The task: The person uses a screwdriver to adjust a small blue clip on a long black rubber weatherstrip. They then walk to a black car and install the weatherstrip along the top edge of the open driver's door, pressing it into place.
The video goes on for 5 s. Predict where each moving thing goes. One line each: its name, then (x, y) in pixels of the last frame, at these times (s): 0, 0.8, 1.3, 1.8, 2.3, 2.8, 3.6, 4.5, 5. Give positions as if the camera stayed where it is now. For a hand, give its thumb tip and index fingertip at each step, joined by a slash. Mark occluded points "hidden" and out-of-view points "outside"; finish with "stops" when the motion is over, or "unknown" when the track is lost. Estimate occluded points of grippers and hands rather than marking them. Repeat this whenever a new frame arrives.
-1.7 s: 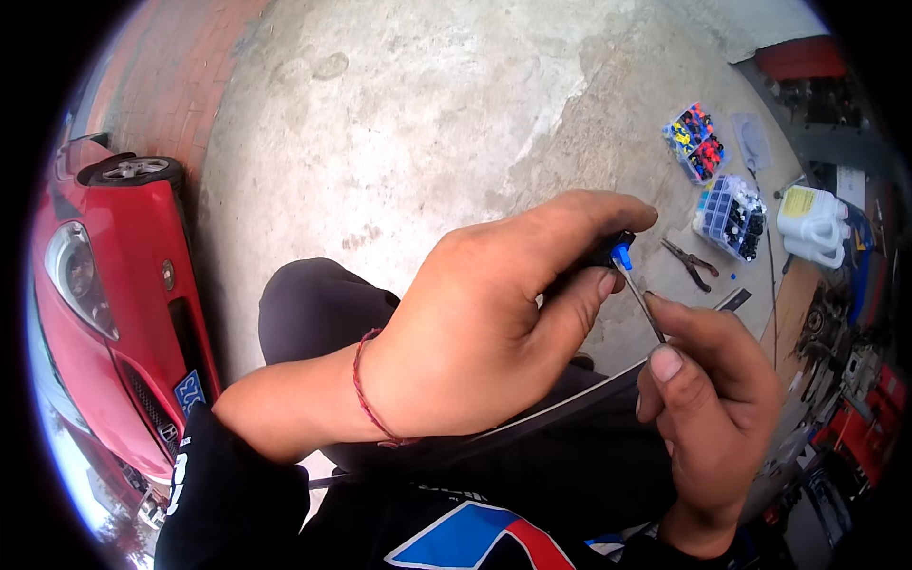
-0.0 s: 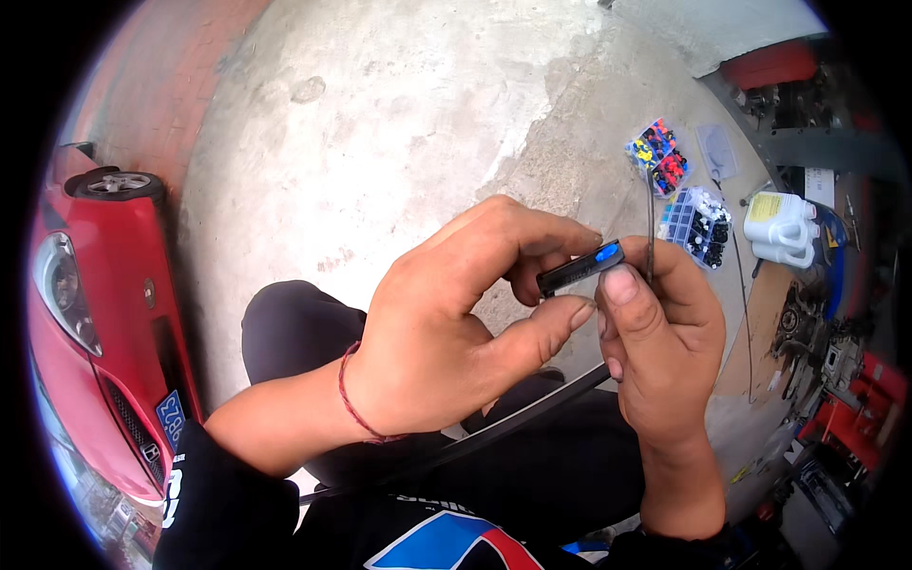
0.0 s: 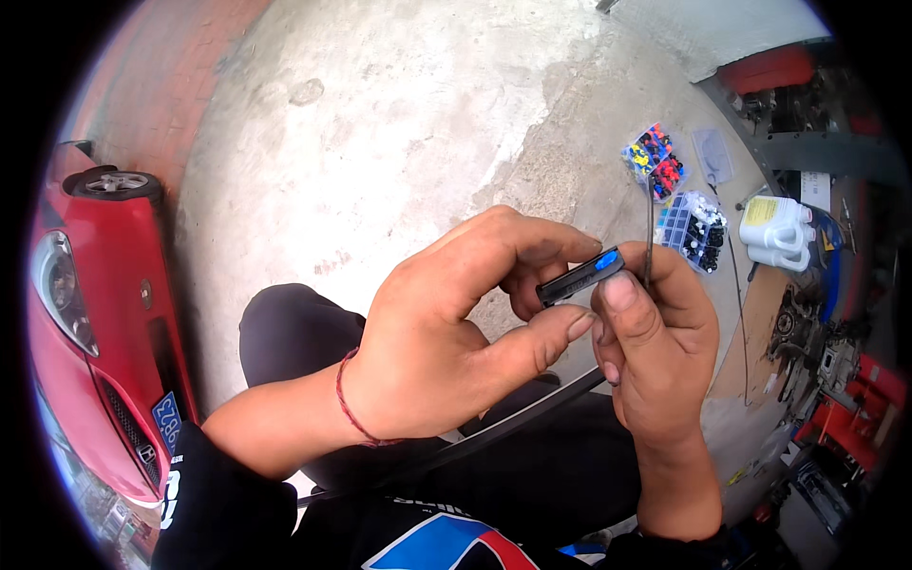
blue-handled flat screwdriver: (647, 278) (641, 322) (613, 341) (576, 312) (589, 312) (555, 352) (556, 361) (535, 333) (552, 316)
small black insert with blue clip: (584, 274) (542, 252) (536, 257) (535, 263) (548, 250) (482, 270) (490, 287) (491, 262) (491, 250)
left hand: (562, 323)/(568, 252) (528, 287)/(542, 205) (541, 289)/(541, 217) (538, 286)/(528, 230) (562, 276)/(552, 218) (459, 159)/(535, 251) (489, 176)/(528, 317) (544, 191)/(536, 291) (502, 178)/(546, 265)
right hand: (611, 286)/(601, 257) (635, 339)/(651, 302) (611, 362)/(618, 322) (589, 360)/(586, 321) (605, 343)/(603, 311) (578, 387)/(580, 358) (583, 359)/(559, 342) (534, 352)/(534, 327) (565, 319)/(548, 304)

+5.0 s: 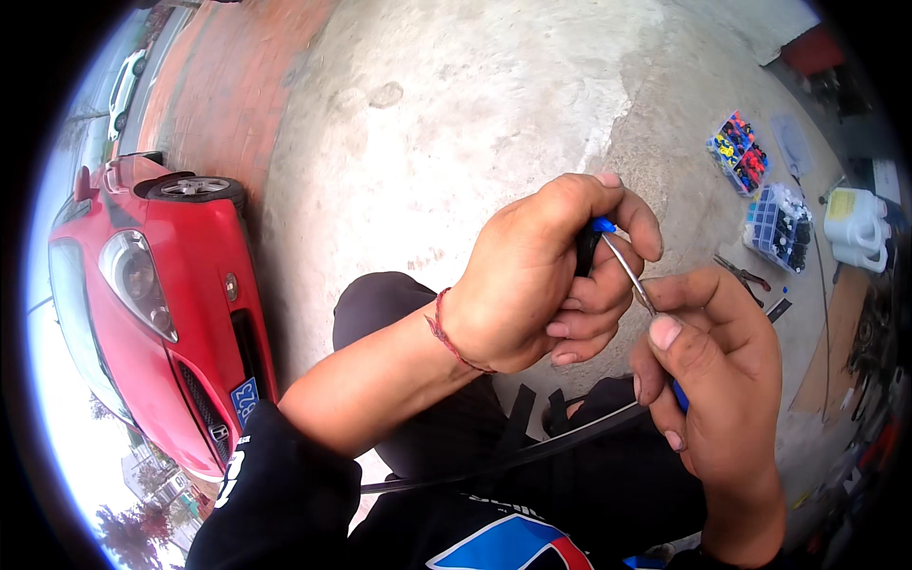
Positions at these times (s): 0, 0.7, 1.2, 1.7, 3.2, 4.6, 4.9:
blue-handled flat screwdriver: (651, 309) (654, 323) (655, 323) (652, 318) (744, 296) (753, 282) (722, 304)
small black insert with blue clip: (591, 239) (596, 249) (598, 256) (611, 261) (701, 291) (682, 282) (651, 229)
left hand: (597, 166)/(646, 256) (607, 178)/(663, 272) (612, 183)/(663, 280) (627, 192)/(663, 283) (643, 322)/(703, 233) (660, 315)/(681, 232) (638, 258)/(659, 202)
right hand: (665, 312)/(648, 298) (671, 326)/(653, 316) (674, 327)/(657, 313) (664, 324)/(651, 313) (711, 308)/(692, 299) (733, 317)/(735, 250) (724, 349)/(727, 304)

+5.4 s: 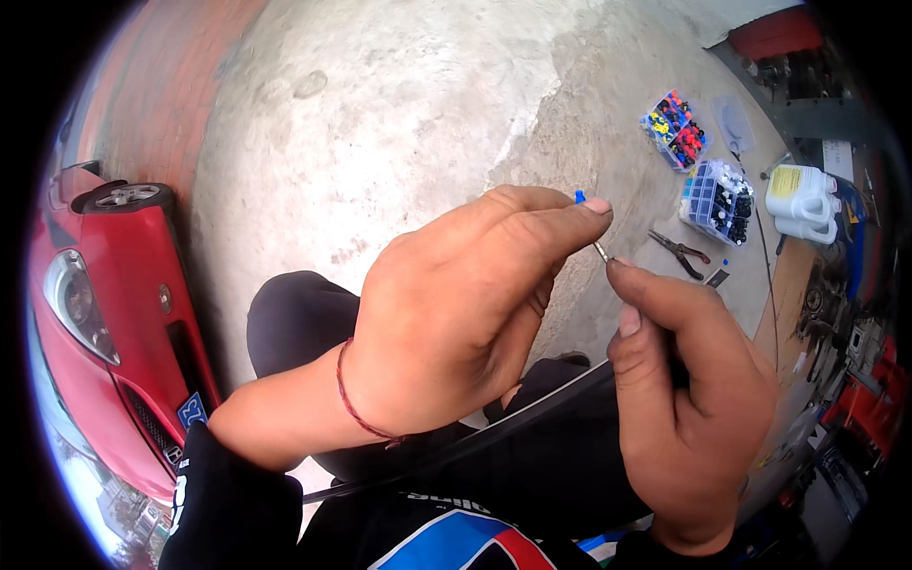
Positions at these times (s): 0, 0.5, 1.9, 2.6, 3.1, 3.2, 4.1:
blue-handled flat screwdriver: (608, 261) (599, 227) (615, 290) stops
small black insert with blue clip: (580, 198) (555, 159) (552, 192) (572, 215) (562, 202) (568, 208) (577, 207)
left hand: (540, 248)/(588, 204) (542, 177)/(553, 127) (526, 191)/(551, 153) (544, 240)/(569, 180) (551, 188)/(571, 152) (551, 190)/(571, 153) (563, 226)/(582, 178)
right hand: (637, 311)/(627, 274) (633, 285)/(637, 229) (627, 301)/(608, 238) (626, 293)/(602, 248) (638, 282)/(615, 252) (637, 289)/(617, 258) (624, 297)/(612, 267)

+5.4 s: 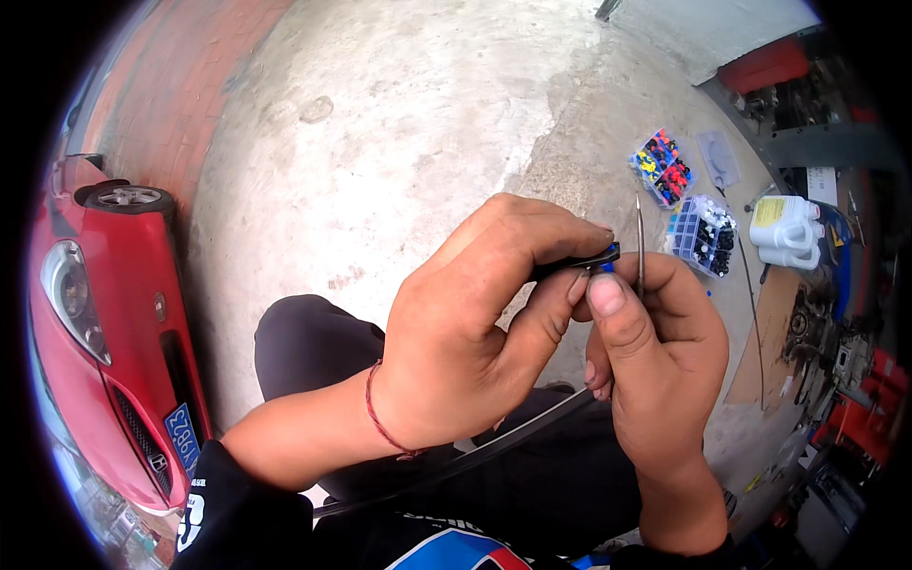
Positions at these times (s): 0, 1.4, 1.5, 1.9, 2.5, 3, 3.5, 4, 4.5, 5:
blue-handled flat screwdriver: (640, 288) (613, 300) (631, 284) (639, 275) (663, 262) (772, 282) (802, 296) (817, 332) (843, 343) (830, 348)
small black insert with blue clip: (590, 261) (564, 318) (565, 300) (573, 275) (603, 269) (756, 256) (782, 269) (757, 358) (762, 362) (768, 372)
long black rubber weatherstrip: (499, 446) (499, 446) (499, 446) (499, 446) (499, 446) (554, 412) (623, 369) (574, 444) (572, 459) (582, 469)
left hand: (566, 283)/(586, 231) (554, 313)/(564, 292) (555, 285)/(567, 267) (563, 289)/(568, 260) (558, 240)/(563, 257) (538, 438)/(559, 410) (617, 392)/(639, 355) (547, 480)/(587, 442) (543, 493)/(588, 460) (548, 504)/(596, 473)
right hand: (607, 279)/(603, 274) (593, 320)/(576, 306) (599, 304)/(585, 283) (590, 296)/(589, 250) (646, 258)/(625, 212) (783, 256)/(760, 207) (789, 298)/(775, 252) (795, 349)/(760, 318) (795, 372)/(785, 324) (800, 365)/(780, 312)

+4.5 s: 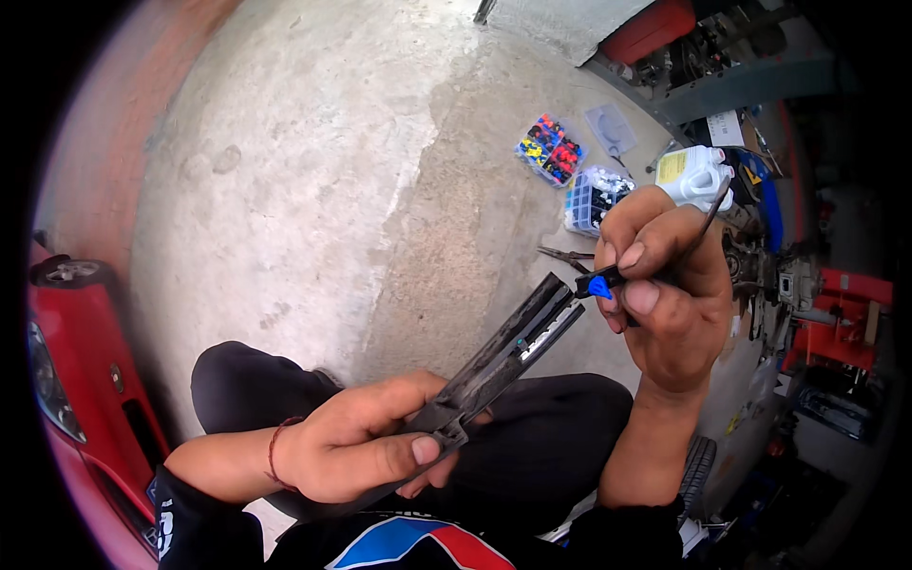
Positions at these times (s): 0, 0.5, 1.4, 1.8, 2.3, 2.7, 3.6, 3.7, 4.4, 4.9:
blue-handled flat screwdriver: (697, 241) (686, 251) (643, 240) (623, 226) (548, 316) (555, 333) (528, 271) (522, 266) (606, 241) (641, 280)
small black insert with blue clip: (598, 284) (617, 292) (587, 290) (559, 283) (515, 298) (522, 304) (508, 314) (496, 305) (510, 338) (516, 321)
long black rubber weatherstrip: (449, 413) (464, 422) (459, 408) (437, 405) (409, 385) (409, 388) (410, 379) (409, 371) (415, 394) (431, 387)
left hand: (430, 448)/(478, 417) (440, 458)/(489, 428) (447, 437)/(484, 423) (424, 414)/(472, 423) (408, 404)/(462, 412) (417, 415)/(458, 409) (442, 429)/(448, 380) (433, 411)/(440, 386) (396, 408)/(450, 443) (442, 418)/(446, 387)
right hand: (643, 284)/(616, 243) (653, 276)/(614, 234) (611, 279)/(583, 218) (582, 281)/(571, 211) (534, 360)/(544, 188) (493, 364)/(552, 189) (507, 299)/(509, 219) (497, 285)/(490, 226) (594, 281)/(554, 258) (564, 312)/(588, 234)

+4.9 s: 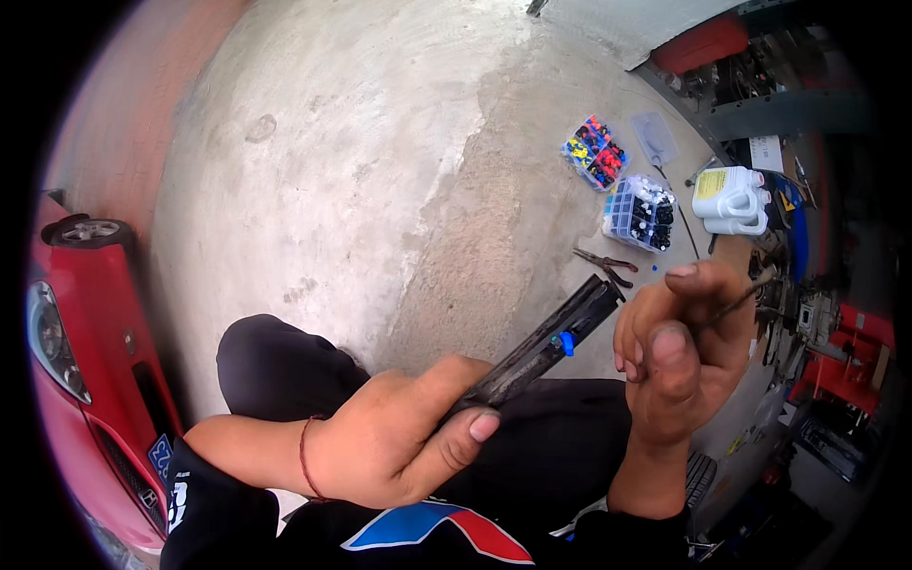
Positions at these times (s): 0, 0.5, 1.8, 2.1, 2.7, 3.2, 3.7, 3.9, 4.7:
blue-handled flat screwdriver: (705, 322) (609, 356) (576, 247) (566, 247) (553, 243) (532, 246) (501, 226) (521, 231) (565, 216)
small black insert with blue clip: (573, 338) (573, 340) (566, 410) (541, 410) (545, 400) (535, 406) (511, 397) (510, 390) (458, 288)
long black rubber weatherstrip: (482, 396) (488, 392) (505, 426) (492, 424) (465, 466) (448, 474) (423, 471) (430, 460) (388, 405)
left hand: (491, 429)/(492, 394) (491, 439)/(490, 386) (513, 442)/(502, 467) (530, 441)/(540, 405) (525, 409)/(552, 408) (523, 429)/(549, 397) (510, 413)/(536, 392) (495, 391)/(534, 392) (435, 297)/(498, 240)
right hand: (632, 344)/(660, 266) (545, 373)/(602, 319) (573, 240)/(520, 278) (548, 246)/(510, 280) (526, 237)/(495, 276) (507, 246)/(478, 287) (464, 234)/(463, 274) (491, 231)/(472, 271) (548, 192)/(494, 190)

